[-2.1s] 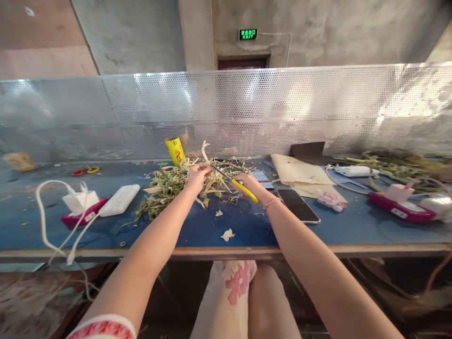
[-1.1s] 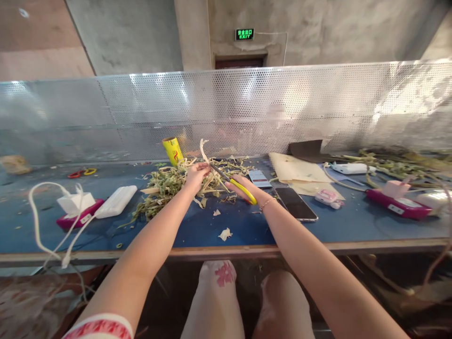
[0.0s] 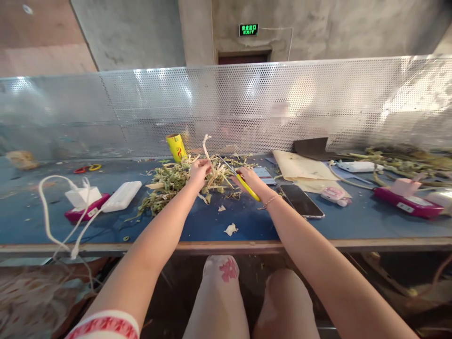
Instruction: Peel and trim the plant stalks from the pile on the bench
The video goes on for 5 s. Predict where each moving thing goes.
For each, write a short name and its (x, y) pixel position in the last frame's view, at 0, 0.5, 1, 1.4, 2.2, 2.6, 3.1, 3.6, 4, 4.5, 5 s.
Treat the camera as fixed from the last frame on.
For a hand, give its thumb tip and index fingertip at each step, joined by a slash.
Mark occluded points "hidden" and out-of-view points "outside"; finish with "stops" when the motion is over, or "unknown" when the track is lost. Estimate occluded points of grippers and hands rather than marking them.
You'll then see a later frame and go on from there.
pale plant stalk: (207, 154) (210, 156) (213, 156) stops
right hand: (230, 178)/(235, 177) (233, 180)/(236, 172) (232, 182)/(236, 173) (233, 181)/(235, 173) (240, 180)/(238, 173) (241, 179)/(238, 173) (242, 178)/(238, 175) (238, 181)/(238, 175) (238, 181)/(238, 175) (241, 177)/(239, 176) (235, 185)/(236, 178)

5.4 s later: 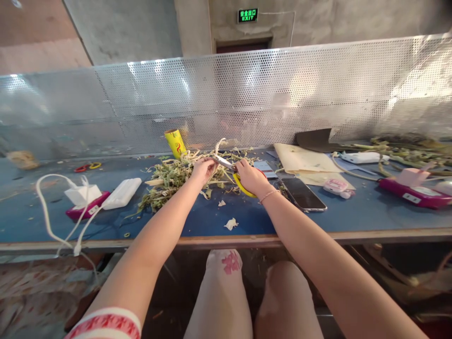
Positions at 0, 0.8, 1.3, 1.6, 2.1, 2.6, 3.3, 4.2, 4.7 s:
scissors with yellow and red handles: (236, 174) (237, 173) (244, 180) (242, 189) stops
pale plant stalk: (216, 154) (220, 156) (211, 151) (211, 150) (236, 151) (237, 157) (236, 155) stops
left hand: (215, 163)/(212, 159) (218, 161)/(214, 160) (214, 160)/(211, 157) (214, 159)/(215, 157) (234, 160)/(234, 166) (236, 162)/(235, 165) (239, 164)/(232, 162) (235, 163)/(231, 163) (234, 162)/(229, 159)
right hand: (240, 174)/(237, 170) (242, 172)/(238, 168) (246, 176)/(242, 170) (239, 173)/(235, 174) (235, 158)/(235, 158) (237, 159)/(240, 165) (238, 157)/(243, 161) (241, 156)/(243, 158) (240, 161)/(236, 157)

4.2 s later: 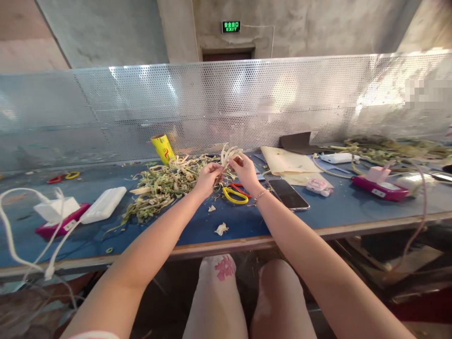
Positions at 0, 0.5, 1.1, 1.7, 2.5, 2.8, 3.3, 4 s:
pale plant stalk: (225, 162) (222, 162) (225, 162) (220, 161) (214, 165) (212, 167) (214, 162) (216, 161)
left hand: (224, 169)/(220, 169) (223, 167)/(218, 164) (225, 171)/(226, 169) (223, 165)/(224, 172) (213, 161)/(212, 166) (211, 163)/(210, 166) (218, 161)/(218, 164) (222, 164)/(220, 163)
right hand: (229, 161)/(231, 163) (228, 166)/(225, 163) (227, 164)/(227, 164) (228, 164)/(219, 162) (223, 167)/(217, 169) (221, 170)/(215, 172) (224, 166)/(221, 166) (226, 163)/(227, 162)

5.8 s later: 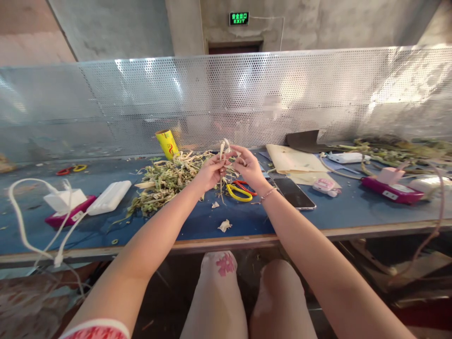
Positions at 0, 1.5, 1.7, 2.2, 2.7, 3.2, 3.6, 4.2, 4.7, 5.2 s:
left hand: (227, 162)/(227, 158) (228, 166)/(230, 153) (228, 167)/(231, 153) (222, 157)/(229, 156) (226, 161)/(227, 152) (226, 161)/(224, 150) (226, 167)/(227, 154) (228, 171)/(229, 160) (229, 172)/(231, 162) unknown
right hand: (233, 165)/(228, 148) (233, 162)/(229, 156) (235, 160)/(233, 155) (233, 159)/(235, 149) (230, 163)/(231, 156) (227, 154)/(223, 158) (226, 158)/(222, 161) (229, 160)/(226, 163) (228, 159)/(225, 163) (225, 164)/(227, 166)

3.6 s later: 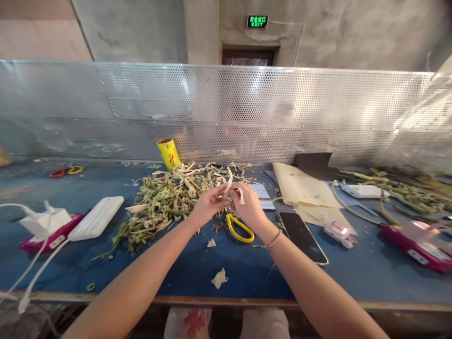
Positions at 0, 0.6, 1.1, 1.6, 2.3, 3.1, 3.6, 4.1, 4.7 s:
pale plant stalk: (228, 186) (231, 192) (232, 194) (219, 192) (226, 194) (233, 195) (218, 199) (222, 211) (219, 201)
left hand: (231, 203)/(233, 184) (233, 205)/(235, 190) (233, 206)/(236, 193) unknown
right hand: (232, 191)/(227, 194) (235, 194)/(231, 196) (234, 196)/(230, 199) (230, 201)/(232, 203) (230, 196)/(229, 198) (229, 197)/(232, 197) (228, 202)/(219, 197) (225, 210)/(217, 206) (230, 200)/(221, 200)

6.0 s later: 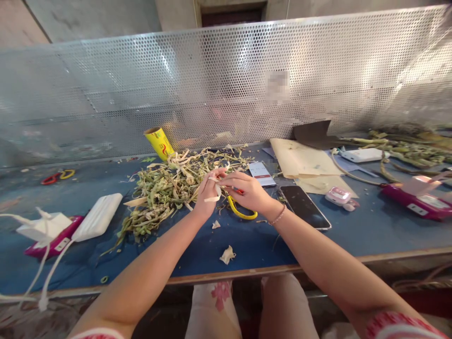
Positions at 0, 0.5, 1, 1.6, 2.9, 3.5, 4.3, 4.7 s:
pale plant stalk: (218, 187) (223, 178) (226, 177) (224, 177) (225, 180) (224, 180) (227, 177) (228, 178)
left hand: (215, 174)/(225, 172) (218, 179)/(225, 170) (224, 179)/(228, 175) (227, 177)/(224, 176) (229, 178)/(226, 183) (226, 179)/(225, 181) (226, 179)/(225, 182) (226, 184)/(228, 178)
right hand: (226, 189)/(216, 188) (224, 189)/(223, 193) (227, 179)/(228, 184) (228, 179)/(230, 189) (231, 179)/(230, 183) (227, 179)/(228, 179) (226, 177)/(231, 180) (228, 176)/(235, 178)

